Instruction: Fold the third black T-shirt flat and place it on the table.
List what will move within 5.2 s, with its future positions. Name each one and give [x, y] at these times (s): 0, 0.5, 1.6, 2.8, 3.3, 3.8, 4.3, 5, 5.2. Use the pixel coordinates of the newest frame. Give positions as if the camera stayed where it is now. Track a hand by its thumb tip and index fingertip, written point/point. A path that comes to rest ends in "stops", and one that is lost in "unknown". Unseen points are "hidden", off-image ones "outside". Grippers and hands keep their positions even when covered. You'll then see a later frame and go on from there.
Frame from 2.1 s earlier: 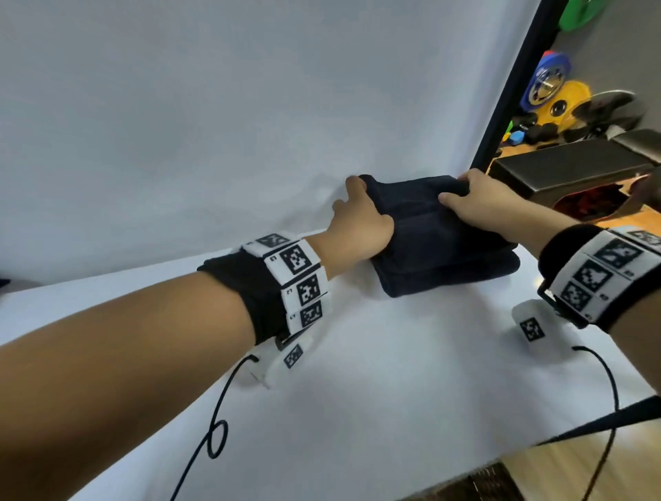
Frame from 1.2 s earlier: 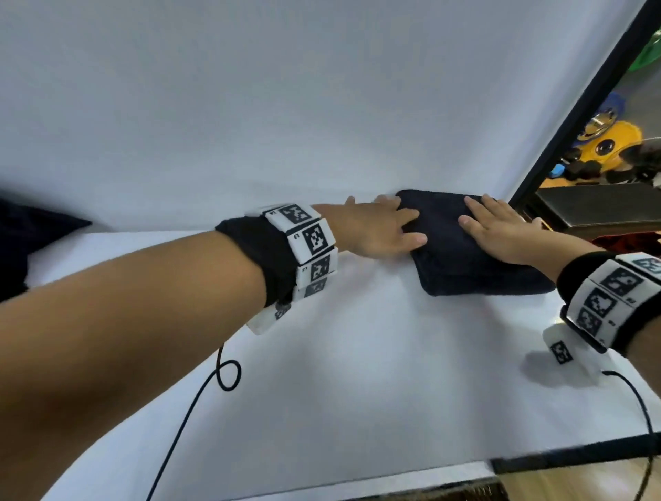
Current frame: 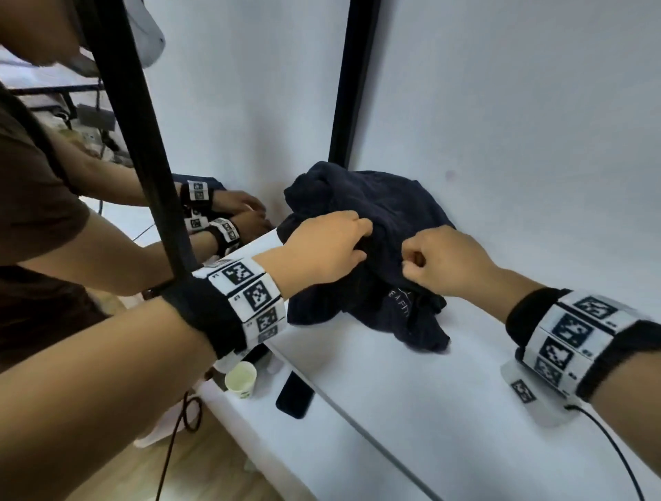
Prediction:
black cloth with white logo: [380, 217] [403, 224] outside outside outside outside [660, 389] [626, 295] outside
left hand: [365, 254]/[366, 236] [390, 204]/[382, 208] outside outside outside outside outside [657, 75]/outside [575, 124]/[598, 112]
right hand: [402, 267]/[412, 270] [444, 247]/[444, 250] outside outside outside outside outside outside outside

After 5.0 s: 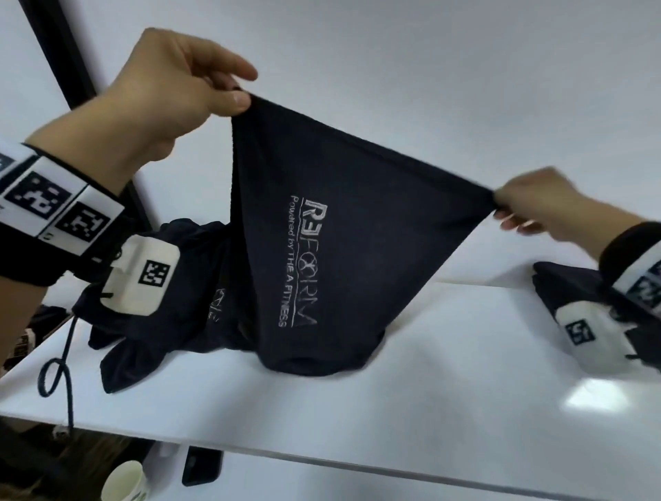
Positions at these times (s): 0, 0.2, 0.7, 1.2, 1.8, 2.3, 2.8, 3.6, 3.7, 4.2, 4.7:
black cloth with white logo: [341, 238] [381, 217] [400, 197] [405, 190] [403, 363] [404, 354] [438, 364] [430, 373] [431, 371] [447, 390] [421, 351]
left hand: [247, 104]/[252, 76] [243, 141]/[250, 130] [278, 106]/[282, 103] [292, 131]/[296, 131] [258, 351]/[269, 353] [303, 284]/[308, 282] [366, 330]/[378, 318] [404, 337]/[399, 306] [398, 334]/[401, 312] [403, 434]/[415, 419] [392, 331]/[382, 298]
right hand: [501, 194]/[498, 200] [552, 119]/[541, 123] [564, 113]/[549, 109] [558, 133]/[543, 125] [604, 383]/[611, 396] [506, 305]/[507, 307] [492, 440]/[496, 395] outside/[446, 459] [476, 485]/[455, 468] [459, 360]/[467, 376] [444, 309]/[441, 302]

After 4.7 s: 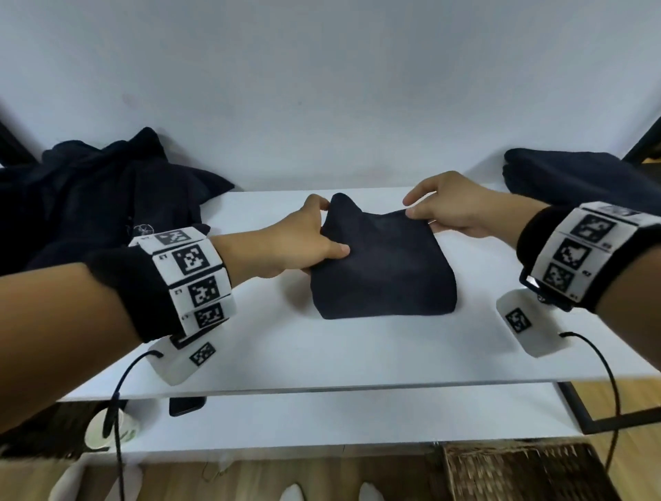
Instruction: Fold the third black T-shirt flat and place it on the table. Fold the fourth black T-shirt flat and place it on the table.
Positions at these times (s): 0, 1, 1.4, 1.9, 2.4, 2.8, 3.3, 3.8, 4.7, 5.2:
black cloth with white logo: [384, 263] [384, 261] [398, 263] [562, 177] [602, 172] [583, 173] stops
black cloth with white logo: hidden [156, 217] [156, 217] [156, 217] [156, 217] [156, 217] [156, 217] [156, 217] [124, 238] [252, 219]
left hand: [349, 246]/[337, 211] [359, 246]/[349, 208] [363, 261]/[369, 218] [541, 159]/[537, 118] [592, 167]/[564, 139] [599, 164]/[578, 140] [590, 176]/[569, 150] [418, 206]/[408, 187] [84, 309]/[60, 314] [145, 271]/[134, 262]
right hand: [408, 215]/[405, 207] [387, 249]/[395, 215] [421, 254]/[431, 253] [592, 147]/[587, 159] [631, 153]/[628, 168] [610, 156]/[610, 132] [589, 172]/[591, 149] [427, 147]/[411, 130] [187, 255]/[171, 239] [353, 183]/[345, 192]

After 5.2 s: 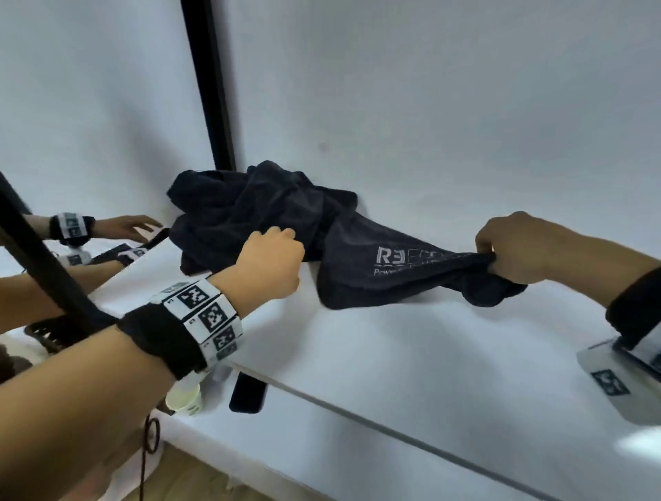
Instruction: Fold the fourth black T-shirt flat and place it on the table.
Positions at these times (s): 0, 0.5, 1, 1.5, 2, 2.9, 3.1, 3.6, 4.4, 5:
black cloth with white logo: [387, 263] [459, 326] [469, 313] [520, 303] [549, 329] [528, 291] [521, 314] [499, 328] [459, 321] [465, 291]
left hand: [296, 276]/[289, 266] [408, 334]/[408, 321] [405, 280]/[424, 287] [410, 272]/[411, 269] [461, 230]/[453, 237] [457, 185]/[459, 201] [463, 206]/[461, 210] [447, 224]/[448, 222] [427, 213]/[410, 199] [363, 199]/[363, 199]
right hand: [503, 264]/[492, 269] [555, 310]/[558, 307] [434, 373]/[431, 366] outside outside [614, 226]/[598, 225] [550, 238]/[529, 237] [447, 243]/[465, 235] [517, 289]/[525, 284] [625, 227]/[649, 221]

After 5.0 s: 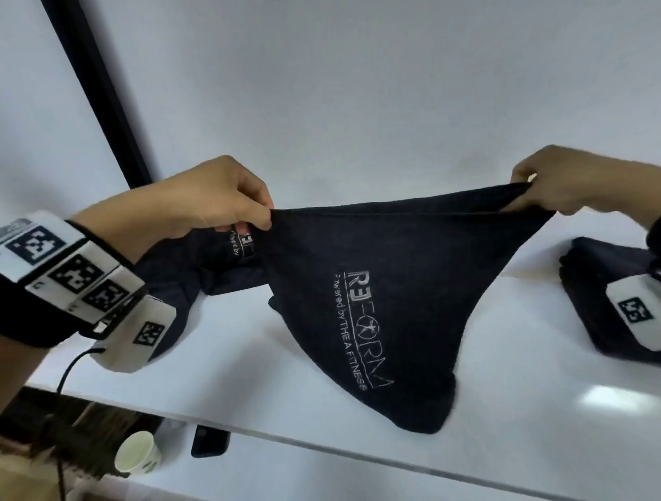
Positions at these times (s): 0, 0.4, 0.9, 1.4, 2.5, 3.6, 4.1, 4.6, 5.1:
black cloth with white logo: [382, 294] [391, 208] [407, 157] [412, 174] [399, 309] [406, 351] [396, 353] [391, 369] [401, 327]
left hand: [266, 224]/[265, 224] [263, 101]/[248, 90] [280, 35]/[266, 23] [291, 105]/[282, 99] [294, 258]/[297, 255] [378, 278]/[395, 266] [416, 309]/[423, 284] [390, 348]/[405, 324] [331, 326]/[340, 316]
right hand: [506, 214]/[524, 206] [569, 116]/[564, 113] [596, 42]/[578, 39] [588, 111]/[586, 100] [494, 268]/[484, 272] [400, 459]/[437, 419] outside/[438, 466] [434, 417]/[428, 427] [403, 282]/[404, 285]

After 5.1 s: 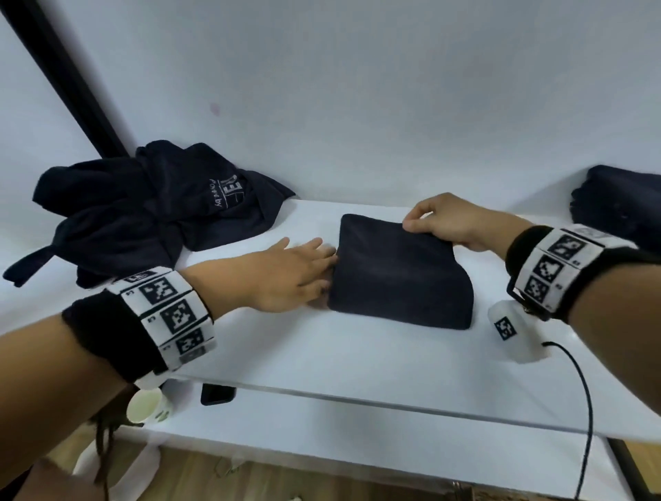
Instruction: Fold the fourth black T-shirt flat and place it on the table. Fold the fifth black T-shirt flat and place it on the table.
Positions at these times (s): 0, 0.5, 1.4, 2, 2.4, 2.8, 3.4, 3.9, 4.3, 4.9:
black cloth with white logo: [401, 274] [410, 268] [396, 267] [553, 240] outside outside outside outside outside hidden
left hand: [327, 277]/[336, 266] [394, 280]/[388, 252] [360, 254]/[350, 218] [533, 221]/[531, 180] outside outside outside outside outside [291, 234]/[280, 243]
right hand: [403, 226]/[404, 229] [411, 217]/[416, 218] [439, 266]/[459, 280] [606, 193]/[592, 217] outside outside unknown

